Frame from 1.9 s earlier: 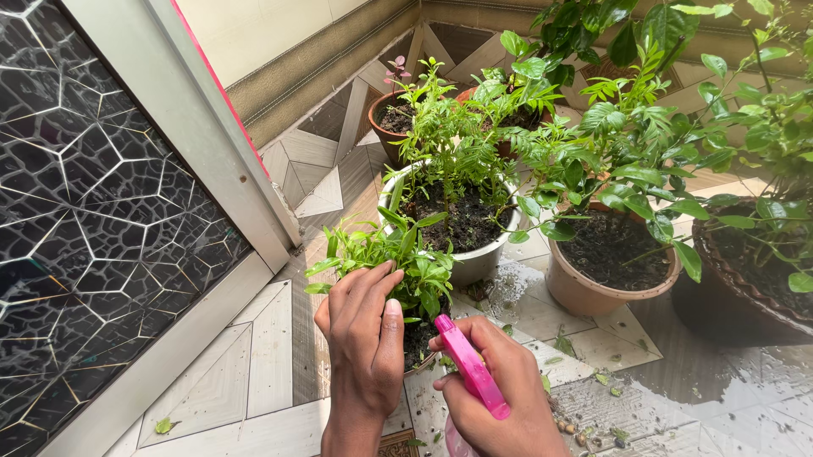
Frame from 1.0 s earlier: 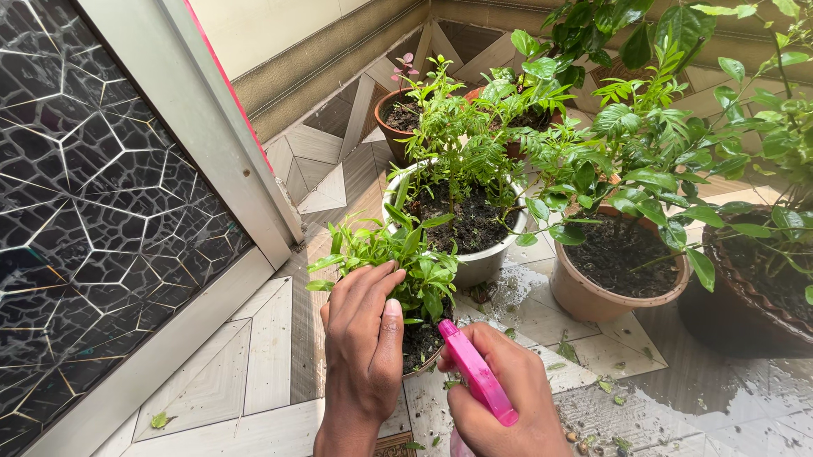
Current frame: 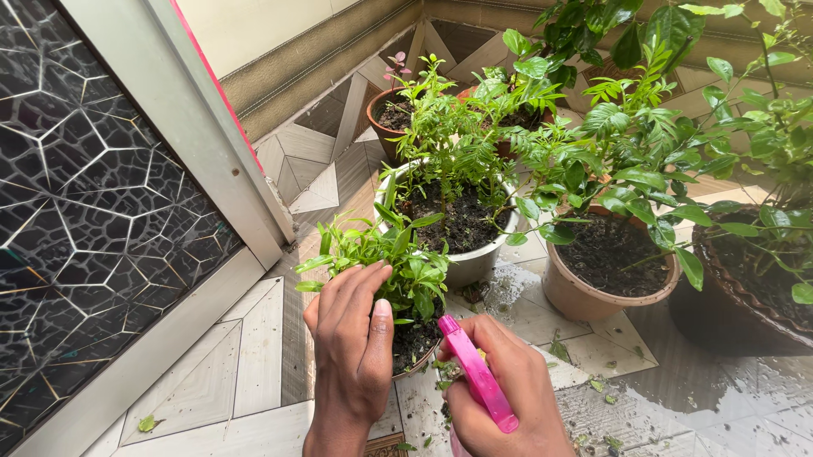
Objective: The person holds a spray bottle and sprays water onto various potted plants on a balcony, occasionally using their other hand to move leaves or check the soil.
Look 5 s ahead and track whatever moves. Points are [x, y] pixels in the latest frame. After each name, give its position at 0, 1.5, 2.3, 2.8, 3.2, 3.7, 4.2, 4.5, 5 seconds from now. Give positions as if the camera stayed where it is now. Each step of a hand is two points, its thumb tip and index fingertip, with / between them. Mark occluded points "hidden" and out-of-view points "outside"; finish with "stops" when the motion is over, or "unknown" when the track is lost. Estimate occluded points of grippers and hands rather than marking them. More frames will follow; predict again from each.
right hand: [464, 388]/[453, 354] [456, 398]/[436, 370] [462, 404]/[451, 357] [471, 390]/[455, 362] [473, 385]/[456, 354] [467, 392]/[451, 361] [465, 389]/[451, 361] [462, 382]/[445, 345] [466, 373]/[449, 323]

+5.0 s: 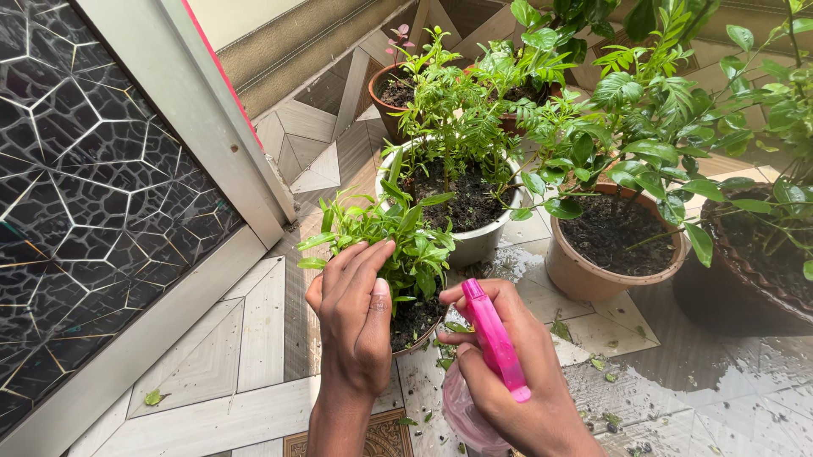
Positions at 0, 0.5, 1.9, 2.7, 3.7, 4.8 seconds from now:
pink spray bottle: [495, 359] [485, 370] [497, 361] outside outside outside
left hand: [381, 283]/[386, 244] [382, 284]/[387, 243] [382, 281]/[387, 242] outside outside [658, 240]/[648, 197]
right hand: [467, 345]/[451, 295] [461, 370]/[441, 333] [470, 363]/[452, 338] outside outside [791, 267]/[765, 238]

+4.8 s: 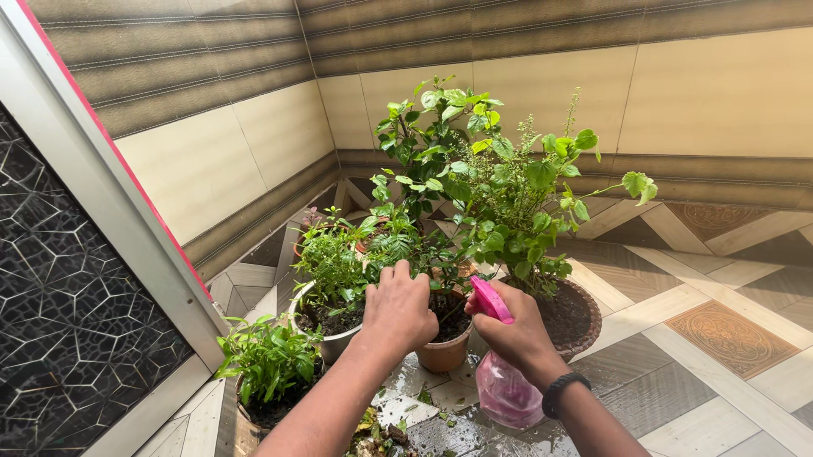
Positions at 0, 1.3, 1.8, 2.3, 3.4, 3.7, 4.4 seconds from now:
pink spray bottle: [504, 345] [464, 362] [362, 403] [366, 415] [360, 424] [347, 421] [363, 426]
left hand: [421, 314]/[417, 292] [380, 328]/[372, 286] [284, 388]/[269, 355] [295, 389]/[274, 362] [294, 384]/[289, 379] [295, 386]/[289, 378] [299, 389]/[273, 362]
right hand: [479, 317]/[472, 305] [441, 348]/[431, 328] [340, 393]/[324, 376] [349, 408]/[344, 399] [344, 424]/[337, 413] [335, 426]/[319, 405] [348, 427]/[340, 416]

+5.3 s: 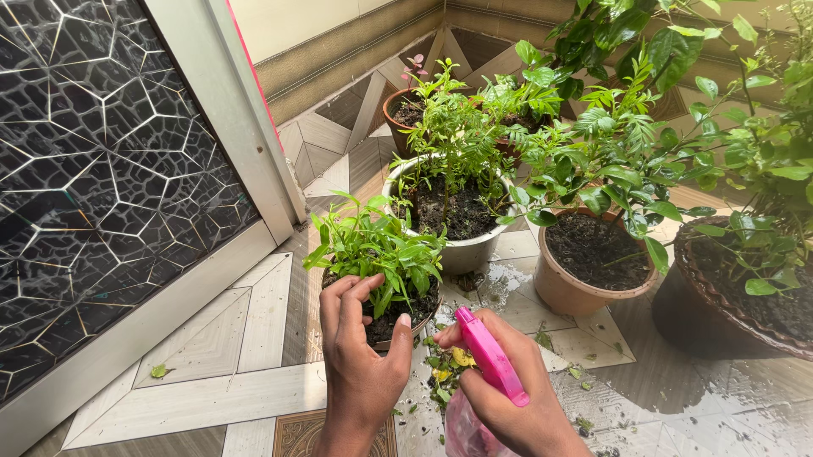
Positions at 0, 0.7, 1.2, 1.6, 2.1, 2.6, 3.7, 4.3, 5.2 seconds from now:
pink spray bottle: [489, 378] [482, 382] [618, 337] [710, 330] [749, 328] [741, 340] [761, 337] outside outside
left hand: [404, 319]/[377, 277] [407, 320]/[386, 285] [479, 292]/[461, 240] [621, 255]/[621, 199] [646, 246]/[638, 185] [655, 247]/[640, 192] [637, 243]/[629, 186] [693, 245]/[697, 182] [745, 231]/[771, 166]
right hand: [470, 375]/[451, 340] [465, 390]/[445, 364] [592, 289]/[574, 268] [696, 286]/[681, 259] [722, 264]/[715, 250] [715, 258]/[696, 251] [739, 249]/[730, 237] outside outside

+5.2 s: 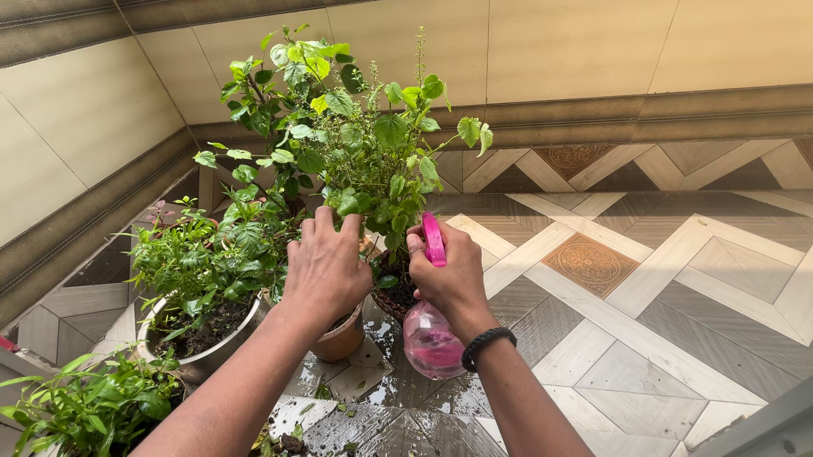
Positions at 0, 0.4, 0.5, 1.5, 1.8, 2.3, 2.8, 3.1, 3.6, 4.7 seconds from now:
pink spray bottle: [433, 294] [402, 311] [389, 323] [357, 359] [364, 360] [355, 359] [335, 385] [282, 427] [236, 452] [230, 456]
left hand: [354, 265]/[351, 222] [330, 290]/[340, 271] [319, 300]/[326, 280] [292, 312]/[290, 289] [291, 310]/[288, 292] [287, 296]/[285, 287] [243, 317]/[241, 300] [167, 403]/[149, 379] [181, 432]/[157, 406] [150, 436]/[141, 413]
right hand: [410, 238]/[407, 237] [362, 270]/[363, 258] [344, 280]/[344, 274] [314, 322]/[306, 303] [320, 320]/[312, 310] [314, 322]/[305, 306] [279, 360]/[272, 336] [215, 411]/[212, 392] [185, 438]/[188, 416] outside/[184, 421]

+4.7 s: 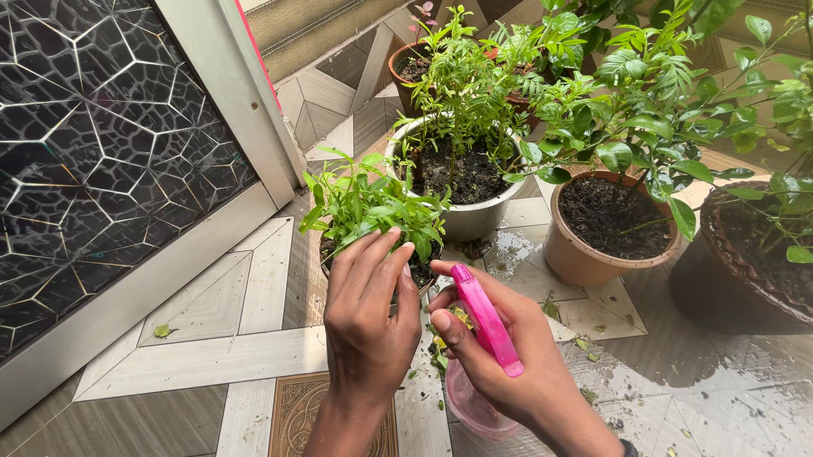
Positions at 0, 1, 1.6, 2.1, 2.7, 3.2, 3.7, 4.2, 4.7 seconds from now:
pink spray bottle: [486, 345] [502, 357] [501, 359] [502, 360] [498, 366] [499, 363] [500, 361] stops
right hand: [433, 320]/[433, 272] [464, 308]/[460, 309] [461, 310]/[458, 317] [462, 308]/[461, 317] [455, 318]/[462, 323] [459, 313]/[463, 323] [458, 314]/[463, 320] [458, 314]/[463, 320] [458, 316]/[454, 306]

